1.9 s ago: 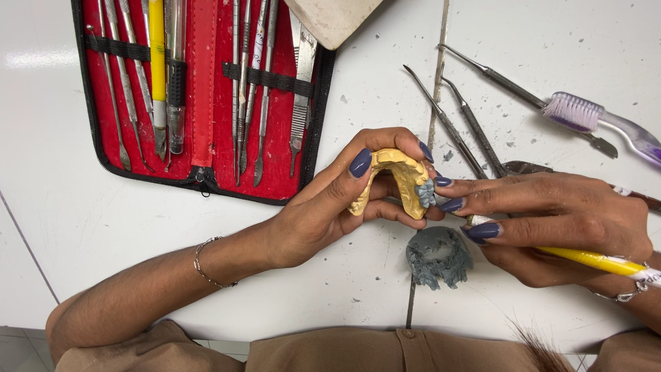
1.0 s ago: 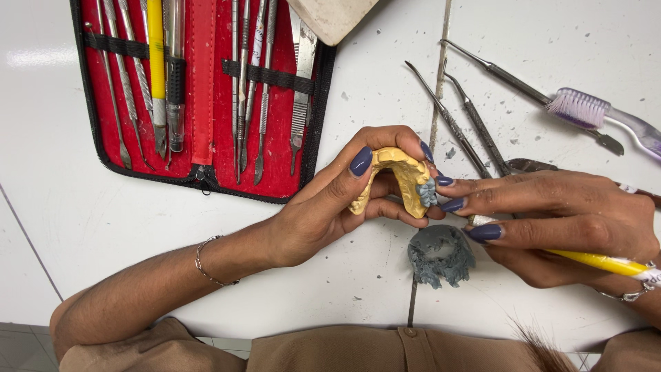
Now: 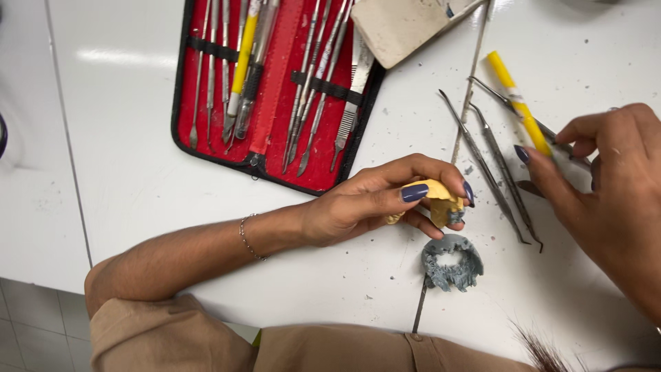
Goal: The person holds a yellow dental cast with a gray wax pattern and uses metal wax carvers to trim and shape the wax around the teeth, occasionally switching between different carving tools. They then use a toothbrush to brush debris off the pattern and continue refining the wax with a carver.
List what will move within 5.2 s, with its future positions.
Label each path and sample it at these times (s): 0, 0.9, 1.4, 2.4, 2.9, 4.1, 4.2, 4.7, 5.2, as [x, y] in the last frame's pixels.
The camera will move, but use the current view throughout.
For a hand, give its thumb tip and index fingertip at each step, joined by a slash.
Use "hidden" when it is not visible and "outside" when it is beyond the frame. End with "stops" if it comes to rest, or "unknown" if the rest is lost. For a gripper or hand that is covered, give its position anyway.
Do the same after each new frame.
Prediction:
yellow dental cast with gray wax: [432, 200] [408, 197] [392, 202] [413, 202] [414, 213] [414, 216] stops
yellow-handled craft knife: [527, 119] [581, 117] stops
slim silver carver with angled tip: [483, 167] [525, 173] [545, 183] [576, 265] [559, 273] [556, 292] [556, 292] [550, 290] [549, 293]
left hand: [409, 193]/[446, 192] [383, 175]/[423, 177] [366, 180]/[401, 180] [424, 251]/[436, 187] [431, 261]/[440, 198] [432, 261]/[439, 206] stops
right hand: [527, 160]/[561, 151] [525, 183]/[511, 182] [522, 242]/[492, 192] [505, 263]/[504, 260] [508, 294]/[500, 272] [514, 283]/[493, 267] [511, 291]/[488, 272] [512, 290]/[489, 267] [497, 299]/[483, 274]

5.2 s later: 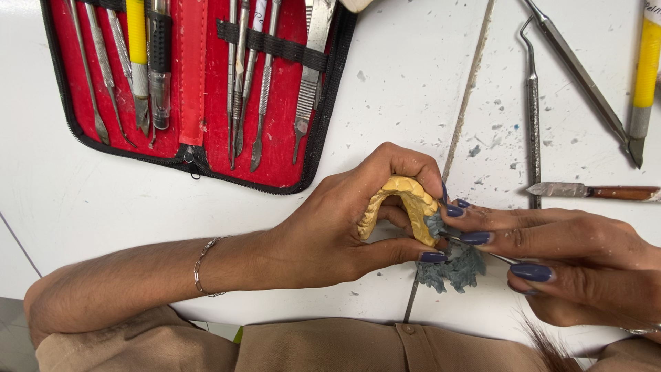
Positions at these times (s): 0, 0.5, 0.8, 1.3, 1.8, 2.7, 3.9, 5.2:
yellow dental cast with gray wax: [402, 203] [400, 202] [400, 201] [401, 201] [400, 201] [390, 186] [378, 181] [415, 152]
slim silver carver with angled tip: [563, 282] [561, 281] [561, 279] [559, 282] [560, 280] [495, 151] [515, 186] [515, 186]
dark metal wax spatula: [578, 72] [578, 72] [578, 72] [578, 72] [578, 72] [578, 72] [570, 82] outside
left hand: [424, 254]/[435, 191] [424, 254]/[434, 190] [423, 253]/[433, 189] [423, 253]/[434, 190] [423, 251]/[427, 191] [402, 238]/[415, 163] [391, 223]/[399, 158] [389, 117]/[454, 104]
right hand: [498, 276]/[484, 253] [494, 272]/[484, 252] [516, 265]/[481, 237] [542, 266]/[499, 248] [516, 267]/[496, 241] [499, 216]/[514, 115] [544, 124]/[578, 59] outside

